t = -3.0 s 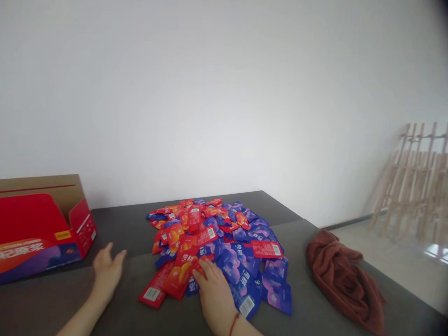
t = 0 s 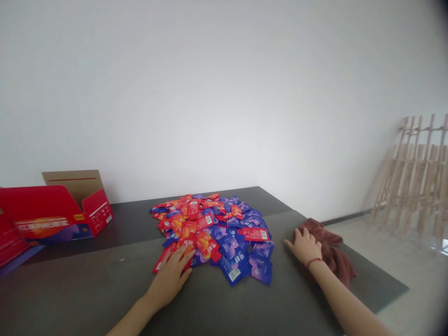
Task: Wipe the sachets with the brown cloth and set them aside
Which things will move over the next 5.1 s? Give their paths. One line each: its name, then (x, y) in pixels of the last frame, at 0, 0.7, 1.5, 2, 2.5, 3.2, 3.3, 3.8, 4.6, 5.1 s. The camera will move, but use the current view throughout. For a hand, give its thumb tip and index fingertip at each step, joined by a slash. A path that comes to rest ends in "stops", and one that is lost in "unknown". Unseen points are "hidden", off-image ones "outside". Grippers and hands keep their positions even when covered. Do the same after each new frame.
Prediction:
brown cloth: (328, 250) (264, 283) (266, 280) (274, 289) (274, 292) (270, 295) (273, 295) (258, 293) (262, 300) (264, 298)
red sachet: hidden hidden (209, 310) (216, 307) (220, 321) (218, 294) (219, 295) (214, 306) (216, 297) (218, 296)
left hand: (188, 268)/(195, 251) (181, 258)/(191, 248) (182, 334)/(217, 305) (215, 313)/(209, 286) (214, 320)/(235, 294) (210, 293)/(212, 290) (205, 302)/(211, 298) (207, 326)/(215, 321) (197, 317)/(214, 290) (197, 322)/(215, 289)
right hand: (288, 238)/(296, 229) (267, 305)/(260, 294) (236, 263)/(233, 257) (248, 281)/(240, 271) (241, 281)/(234, 277) (242, 309)/(229, 294) (244, 311)/(230, 296) (224, 302)/(215, 286) (227, 313)/(220, 299) (236, 318)/(227, 307)

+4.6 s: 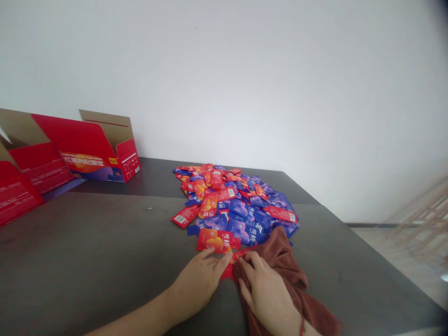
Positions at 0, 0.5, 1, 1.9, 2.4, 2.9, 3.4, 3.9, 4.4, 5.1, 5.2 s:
brown cloth: (283, 280) (285, 279) (278, 277) (283, 277) (295, 276) (285, 280) (292, 280) (297, 285) (296, 288) (298, 285) (300, 285)
red sachet: (234, 263) (238, 263) (227, 270) (238, 261) (241, 266) (230, 283) (237, 283) (243, 281) (239, 281) (244, 281) (245, 282)
left hand: (216, 274)/(233, 257) (215, 278)/(235, 257) (214, 278)/(234, 256) (213, 280)/(233, 257) (231, 280)/(245, 259) (230, 295)/(244, 257) (229, 290)/(243, 254) (229, 290)/(245, 262) (229, 290)/(245, 264) (228, 293)/(245, 271) (228, 292)/(245, 270)
right hand: (244, 280)/(238, 266) (252, 286)/(244, 274) (236, 267)/(231, 264) (254, 284)/(245, 281) (256, 266)/(252, 261) (246, 265)/(244, 264) (248, 274)/(245, 274) (262, 285)/(254, 280) (266, 304)/(249, 287) (262, 285)/(251, 265) (265, 283)/(257, 268)

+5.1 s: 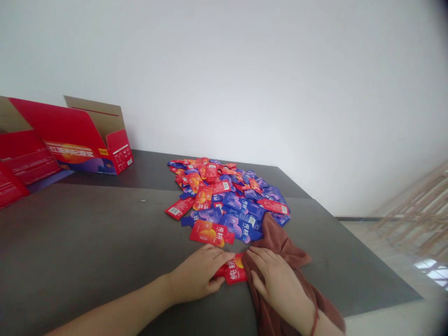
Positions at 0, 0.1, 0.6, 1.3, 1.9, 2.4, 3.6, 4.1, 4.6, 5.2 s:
brown cloth: (286, 271) (287, 271) (278, 274) (274, 267) (274, 261) (283, 265) (274, 267) (268, 260) (256, 256) (259, 259)
red sachet: (235, 269) (237, 269) (223, 272) (227, 275) (232, 264) (234, 265) (228, 264) (227, 265) (217, 268) (219, 266)
left hand: (220, 281)/(237, 260) (220, 280)/(237, 259) (220, 280)/(237, 258) (221, 280)/(237, 258) (222, 262)/(231, 248) (213, 267)/(226, 256) (215, 265)/(229, 247) (216, 265)/(231, 253) (213, 266)/(230, 257) (214, 265)/(230, 257)
right hand: (253, 272)/(243, 255) (256, 271)/(248, 257) (242, 285)/(230, 267) (252, 288)/(233, 268) (259, 270)/(247, 255) (258, 273)/(243, 264) (251, 281)/(236, 255) (263, 295)/(232, 278) (240, 294)/(216, 289) (245, 288)/(219, 271)

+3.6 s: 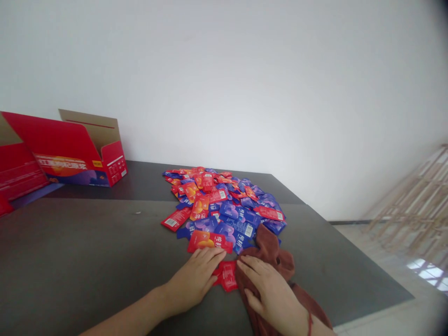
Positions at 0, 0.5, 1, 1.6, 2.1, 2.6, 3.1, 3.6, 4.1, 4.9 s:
brown cloth: (274, 275) (268, 268) (256, 264) (260, 267) (273, 267) (274, 266) (274, 279) (282, 281) (272, 281) (287, 281)
red sachet: (228, 275) (227, 276) (217, 280) (220, 277) (231, 276) (232, 275) (218, 278) (235, 276) (226, 268) (238, 286)
left hand: (215, 276)/(229, 257) (216, 277)/(231, 262) (213, 278)/(230, 268) (214, 277)/(231, 267) (216, 277)/(232, 266) (214, 277)/(230, 264) (214, 278)/(232, 268) (217, 279)/(233, 268) (217, 282)/(230, 266) (220, 297)/(236, 274)
right hand: (253, 292)/(236, 265) (265, 306)/(233, 290) (242, 306)/(217, 303) (247, 299)/(220, 283) (259, 295)/(235, 274) (265, 298)/(239, 275) (231, 292)/(219, 283) (249, 298)/(241, 297) (228, 283)/(224, 280) (256, 287)/(246, 274)

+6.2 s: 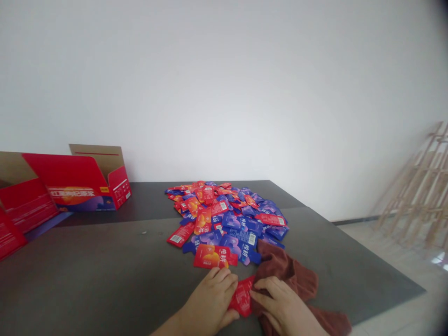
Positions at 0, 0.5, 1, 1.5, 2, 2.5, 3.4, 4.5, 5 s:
brown cloth: (290, 287) (299, 274) (309, 271) (307, 292) (310, 288) (294, 286) (301, 293) (309, 294) (315, 291)
red sachet: (242, 297) (250, 296) (252, 294) (253, 294) (249, 295) (237, 301) (237, 301) (245, 299) (247, 298)
right hand: (264, 306)/(249, 298) (297, 218)/(295, 214) (305, 249)/(308, 248) (294, 276)/(291, 275) (284, 300)/(268, 279) (256, 309)/(245, 295) (253, 305)/(246, 297) (261, 292)/(259, 293) (268, 300)/(258, 291)

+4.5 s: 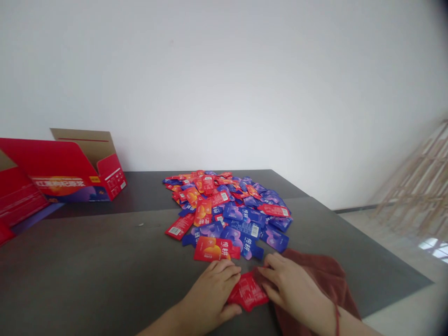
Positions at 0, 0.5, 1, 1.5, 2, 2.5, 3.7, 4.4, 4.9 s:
brown cloth: (315, 287) (321, 284) (317, 279) (313, 278) (303, 276) (304, 285) (315, 288) (330, 289) (332, 285)
red sachet: (247, 292) (250, 290) (249, 291) (247, 293) (244, 289) (237, 296) (244, 294) (249, 296) (166, 276)
left hand: (244, 315)/(247, 279) (241, 317)/(248, 280) (240, 314)/(248, 281) (238, 318)/(246, 282) (238, 319)/(246, 283) (235, 315)/(246, 280) (243, 331)/(248, 282) (231, 311)/(254, 288) (168, 267)/(164, 272)
right hand: (264, 284)/(261, 285) (271, 292)/(261, 283) (263, 282)/(256, 280) (263, 290)/(258, 286) (255, 309)/(252, 307) (249, 303)/(243, 297) (255, 294)/(250, 289) (269, 287)/(262, 284) (274, 277)/(267, 277)

